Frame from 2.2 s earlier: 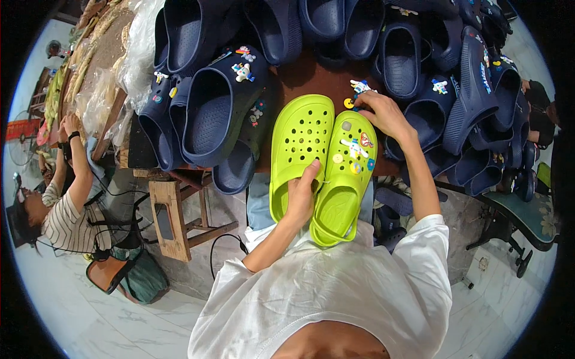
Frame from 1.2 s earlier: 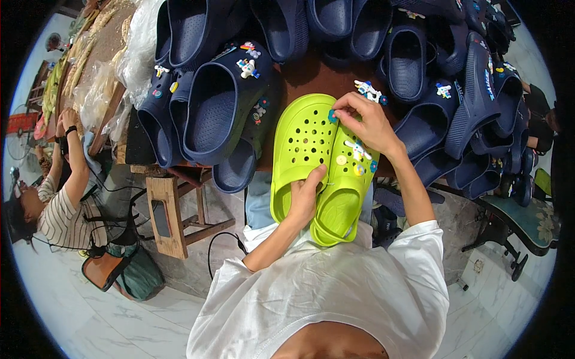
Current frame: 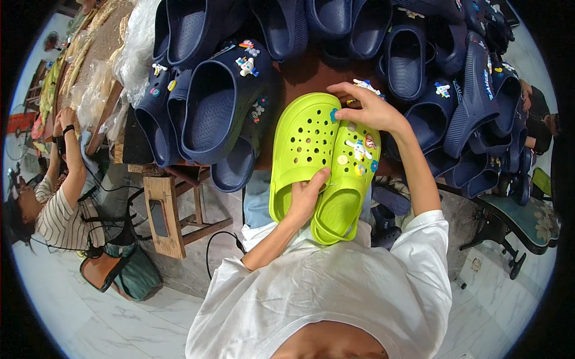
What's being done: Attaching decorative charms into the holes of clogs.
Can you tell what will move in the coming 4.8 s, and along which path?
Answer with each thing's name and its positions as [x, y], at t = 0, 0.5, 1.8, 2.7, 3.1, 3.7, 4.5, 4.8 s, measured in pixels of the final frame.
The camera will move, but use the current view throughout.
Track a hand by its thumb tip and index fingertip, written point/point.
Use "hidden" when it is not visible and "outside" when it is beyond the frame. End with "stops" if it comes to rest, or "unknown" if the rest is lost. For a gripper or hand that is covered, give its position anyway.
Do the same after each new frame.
left hand: [325, 169]/[322, 159] [325, 172]/[321, 161] [296, 137]/[305, 129] [301, 138]/[309, 130] unknown
right hand: [336, 114]/[330, 91] [331, 119]/[323, 98] [332, 118]/[324, 100] [329, 118]/[325, 96] [333, 116]/[327, 97] [366, 94]/[362, 84] [351, 104]/[355, 95] [360, 104]/[357, 97]

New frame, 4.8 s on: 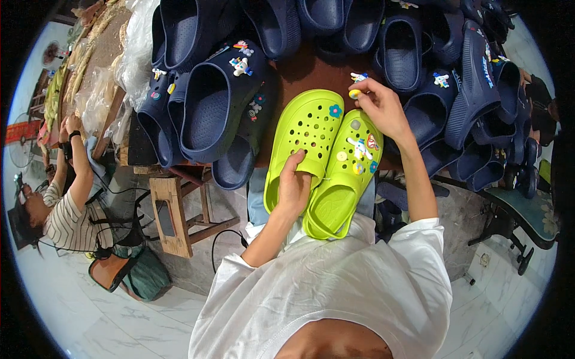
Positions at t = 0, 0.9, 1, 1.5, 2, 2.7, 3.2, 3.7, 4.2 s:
round yellow charm: [354, 93] [329, 136] stops
white bunny charm with blue hat: [359, 77] [359, 77] [359, 77] [359, 77] [359, 77] [359, 77] [359, 77] [353, 84] [352, 86]
left hand: [299, 151]/[304, 141] [305, 152]/[310, 138] [308, 154]/[312, 139] [311, 156]/[318, 139] unknown
right hand: [357, 98]/[354, 91] [332, 138]/[335, 131] [332, 138]/[336, 132] [332, 136]/[335, 132] [331, 145]/[332, 133] [328, 144]/[329, 134] [375, 100]/[370, 89] [362, 88]/[356, 77] [357, 88]/[355, 77]

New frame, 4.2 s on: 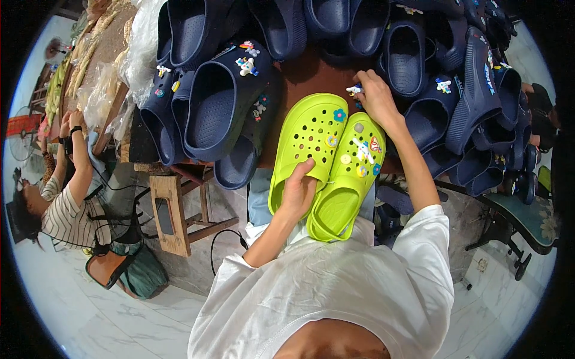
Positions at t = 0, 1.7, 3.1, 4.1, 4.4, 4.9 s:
lime green clog (left shoe): [306, 148] [298, 150] [293, 149] [292, 151] [297, 154] [302, 151]
white bunny charm with blue hat: [355, 90] [327, 125] [321, 122] [318, 118] stops
left hand: [309, 160]/[312, 146] [325, 165]/[325, 154] [320, 163]/[317, 144] [303, 145]/[305, 135] [307, 158]/[307, 147] [305, 158]/[305, 144]
right hand: [360, 91]/[358, 81] [335, 120]/[332, 115] [326, 124]/[320, 94] [322, 128]/[319, 106] [323, 123]/[320, 107] [387, 98]/[381, 87]

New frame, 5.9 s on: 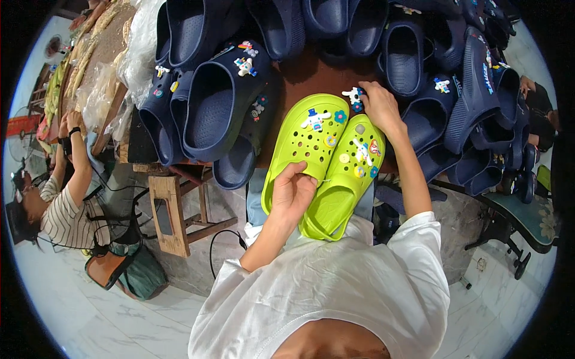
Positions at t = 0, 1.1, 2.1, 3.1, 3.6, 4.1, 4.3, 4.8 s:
teal flower charm: [358, 107] [324, 143] hidden [310, 153] stops
teal flower charm: [359, 92] [355, 107] [355, 107] [355, 107] [358, 107] [354, 97] [352, 92] [294, 134]
left hand: [304, 163]/[303, 146] [307, 162]/[305, 147] [307, 153]/[305, 144] [308, 152]/[308, 144] [291, 153]/[302, 140] stops
right hand: [365, 95]/[363, 84] [330, 142]/[330, 133] [315, 152]/[312, 146] [372, 118]/[369, 112] [360, 106]/[366, 102] [362, 100]/[368, 95] [356, 97]/[358, 91] [306, 139]/[305, 130]

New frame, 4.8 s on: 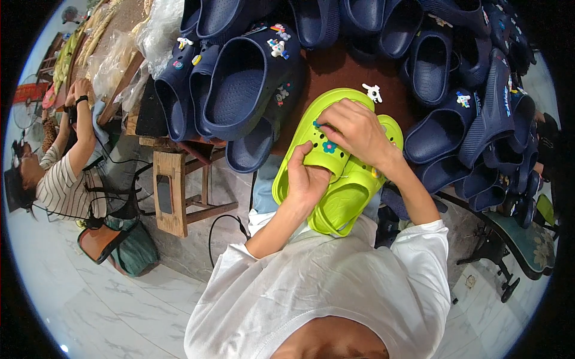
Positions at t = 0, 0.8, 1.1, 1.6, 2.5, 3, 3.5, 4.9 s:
lime green clog (left shoe): [321, 144] [321, 144] [321, 144] [321, 144] [323, 141] [319, 141] [314, 134] [160, 86]
lime green clog (right shoe): [358, 176] [356, 176] [357, 175] [358, 176] [360, 174] [361, 167] [361, 150] [246, 119]
teal flower charm: hidden hidden hidden hidden [364, 113] [354, 104] [339, 95] [174, 10]
round yellow charm: [353, 136] [353, 134] [353, 134] [354, 135] [352, 135] [344, 127] [336, 118] [163, 64]
white bunny charm with blue hat: hidden hidden hidden hidden [339, 112] [329, 107] [317, 103] [145, 58]
teal flower charm: [330, 146] [330, 144] [329, 145] [330, 145] [327, 145] [321, 139] [317, 133] hidden
teal flower charm: [317, 124] [316, 124] [316, 126] [318, 125] [317, 123] [311, 122] [302, 123] [142, 97]
left hand: [309, 142]/[320, 129] [315, 138]/[323, 126] [316, 140]/[324, 129] [318, 143]/[324, 131] [303, 145]/[316, 132] [338, 186]/[330, 153] [342, 178]/[330, 155] [195, 175]/[181, 126]
right hand: [327, 131]/[327, 122] [321, 122]/[318, 113] [321, 123]/[316, 117] [321, 122]/[315, 104] [398, 167]/[409, 155] [351, 200]/[372, 177] [364, 179]/[375, 160] [324, 174]/[328, 162]

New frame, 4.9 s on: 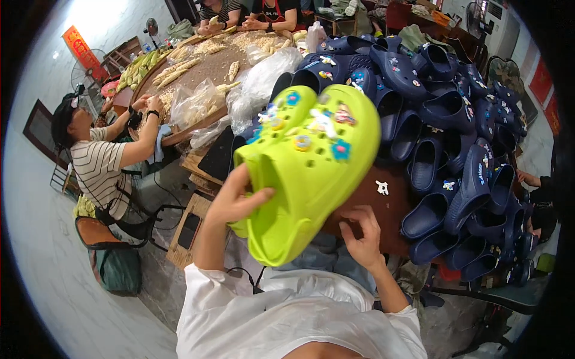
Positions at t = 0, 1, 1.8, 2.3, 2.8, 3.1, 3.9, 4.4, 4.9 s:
lime green clog (left shoe): [270, 135] [224, 130] [235, 138] [236, 148] [234, 150] [242, 147] [270, 133] [274, 132] [273, 139]
lime green clog (right shoe): [310, 171] [250, 144] [269, 154] [267, 172] [268, 174] [278, 171] [308, 158] [306, 164] [305, 163]
teal flower charm: [293, 99] [232, 97] [258, 107] [258, 122] [260, 123] [274, 118] [299, 106] stops
round yellow charm: [277, 124] hidden [247, 125] [246, 139] [248, 139] [261, 133] [290, 120] stops
white bunny charm with blue hat: [269, 115] [222, 109] [240, 113] [241, 128] [242, 127] [255, 121] [279, 108] stops
teal flower charm: hidden hidden [231, 132] [228, 147] [229, 147] [241, 140] [273, 127] stops
teal flower charm: [255, 135] [211, 124] [230, 124] [230, 138] [228, 138] [239, 132] [266, 117] stops
navy clog with lettering and charms: hidden [313, 162] [354, 195] stops
navy clog with charms: [316, 76] [316, 76] [316, 76] [316, 76] [308, 86] [343, 74] [404, 132] [420, 173] [400, 204]
left hand: [268, 194]/[269, 163] [225, 156]/[223, 138] [241, 165]/[238, 154] [237, 182]/[234, 169] [238, 185]/[231, 175] [250, 179]/[241, 170] [285, 160]/[275, 152] [282, 155]/[275, 145] [347, 225]/[353, 206]
right hand: [343, 224]/[346, 215] [310, 203]/[310, 182] [352, 238]/[349, 225] [347, 175]/[345, 159] [315, 116]/[310, 111] [345, 101]/[347, 93] [404, 162]/[413, 159] [415, 207]/[423, 204] [387, 254]/[390, 249]

